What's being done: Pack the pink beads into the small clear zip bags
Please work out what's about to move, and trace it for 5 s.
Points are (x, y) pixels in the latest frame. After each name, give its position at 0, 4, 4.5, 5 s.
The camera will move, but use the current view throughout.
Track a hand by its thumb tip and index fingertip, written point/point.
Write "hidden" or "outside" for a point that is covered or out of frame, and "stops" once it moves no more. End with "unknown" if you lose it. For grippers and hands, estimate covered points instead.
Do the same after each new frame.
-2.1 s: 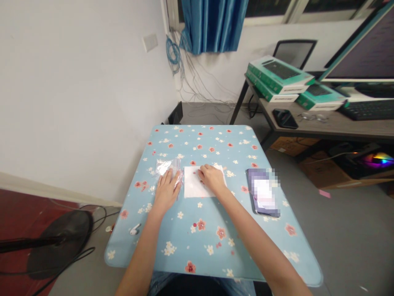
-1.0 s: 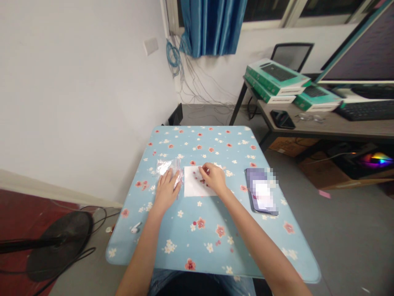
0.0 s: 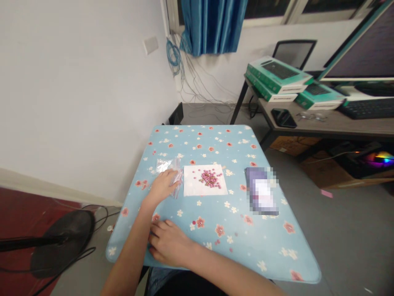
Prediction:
left hand: (179, 181)/(178, 173) (175, 181)/(176, 172) (183, 176)/(184, 173) (189, 175)/(192, 174)

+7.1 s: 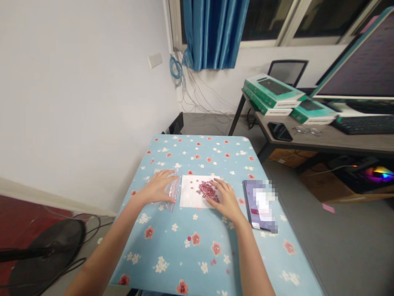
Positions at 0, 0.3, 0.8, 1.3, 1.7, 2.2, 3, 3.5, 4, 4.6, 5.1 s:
small clear zip bag: (169, 187) (169, 187) (186, 194) (194, 201) (196, 203) (196, 202) (198, 200) stops
left hand: (175, 203)/(179, 178) (177, 199)/(178, 176) (197, 208)/(194, 182) (208, 214)/(203, 188) (209, 216)/(204, 188) (206, 214)/(204, 191) (208, 206)/(201, 192) (211, 213)/(203, 193) (208, 207)/(202, 185) (206, 206)/(204, 188) (207, 204)/(203, 187)
right hand: (208, 197)/(210, 183) (202, 201)/(205, 181) (201, 196)/(205, 178) (203, 194)/(201, 178) (204, 188)/(202, 174) (217, 195)/(218, 193) (204, 194)/(203, 194) (204, 197)/(202, 196) (213, 191)/(210, 189) (217, 192)/(216, 193) (205, 195)/(205, 196)

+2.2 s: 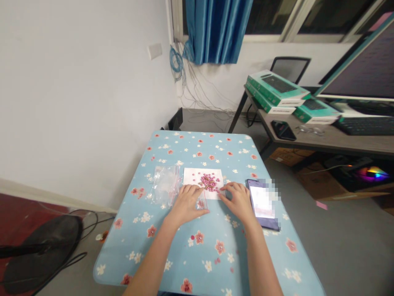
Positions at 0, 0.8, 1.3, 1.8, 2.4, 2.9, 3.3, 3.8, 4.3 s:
left hand: (209, 213)/(207, 189) (211, 205)/(204, 191) (214, 212)/(206, 192) (211, 206)/(206, 184) (209, 204)/(207, 186) stops
right hand: (220, 193)/(221, 191) (208, 193)/(206, 192) (208, 196)/(205, 195) (217, 190)/(214, 187) (220, 191)/(219, 192) (209, 194)/(208, 195) (214, 191)/(212, 191) (216, 191)/(216, 191) (212, 192)/(210, 193)

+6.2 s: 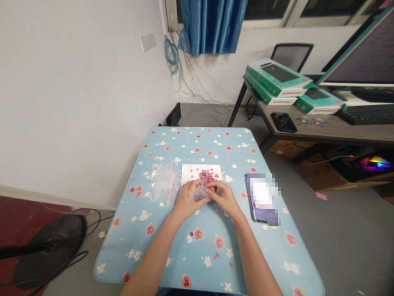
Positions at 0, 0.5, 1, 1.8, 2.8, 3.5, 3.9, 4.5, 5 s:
small clear zip bag: (200, 192) (201, 191) (201, 191) (200, 192) (182, 192) (193, 194) (199, 199) stops
left hand: (206, 199)/(203, 182) (207, 199)/(203, 182) (207, 199)/(203, 182) (207, 199)/(204, 182) (177, 173)/(189, 172) (192, 180)/(203, 179) (200, 187)/(212, 191) (197, 183)/(206, 185) (198, 184)/(203, 189)
right hand: (207, 189)/(205, 188) (216, 181)/(216, 178) (216, 180)/(214, 179) (207, 189)/(205, 188) (212, 183)/(211, 183) (215, 181)/(214, 181) (212, 187)/(211, 187) (213, 186)/(214, 189) (211, 186)/(212, 193)

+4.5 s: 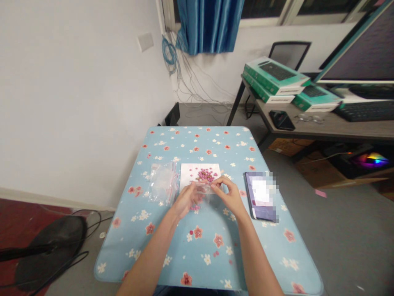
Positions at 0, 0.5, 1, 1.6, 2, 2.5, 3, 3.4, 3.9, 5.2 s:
small clear zip bag: (200, 197) (200, 196) (201, 196) (201, 196) (202, 197) (203, 197) (202, 195) (200, 198) (200, 196) (207, 153)
left hand: (196, 182)/(205, 183) (197, 182)/(202, 187) (203, 187)/(203, 191) (203, 187)/(203, 191) (199, 184)/(204, 188) (198, 183)/(204, 187) (198, 183)/(203, 186) (203, 188)/(201, 191) (202, 187)/(200, 191) (204, 189)/(202, 188)
right hand: (212, 184)/(213, 188) (210, 185)/(211, 191) (207, 186)/(209, 192) (206, 187)/(207, 191) (208, 185)/(208, 189) (210, 186)/(212, 191) (209, 185)/(210, 190) (205, 188)/(206, 191) (204, 191)/(202, 191) (213, 150)/(215, 145)

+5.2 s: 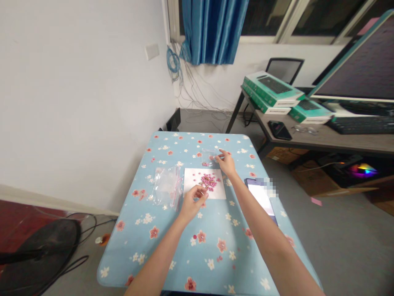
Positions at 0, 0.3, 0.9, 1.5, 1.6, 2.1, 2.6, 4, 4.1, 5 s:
small clear zip bag: hidden hidden hidden (171, 184) (171, 183) (194, 188) (201, 192) stops
left hand: (208, 194)/(206, 193) (208, 194)/(207, 193) (192, 191)/(193, 187) (174, 194)/(177, 175) (175, 193)/(177, 175) (202, 197)/(197, 179) (207, 200)/(204, 185) (210, 202)/(205, 185) stops
right hand: (216, 156)/(217, 151) (226, 166)/(225, 164) (223, 176)/(222, 178) (225, 175)/(222, 180) (225, 175)/(221, 180) (217, 190)/(218, 192) (215, 192)/(216, 193) (216, 192)/(213, 190) (216, 191)/(213, 191) (214, 189)/(211, 188)

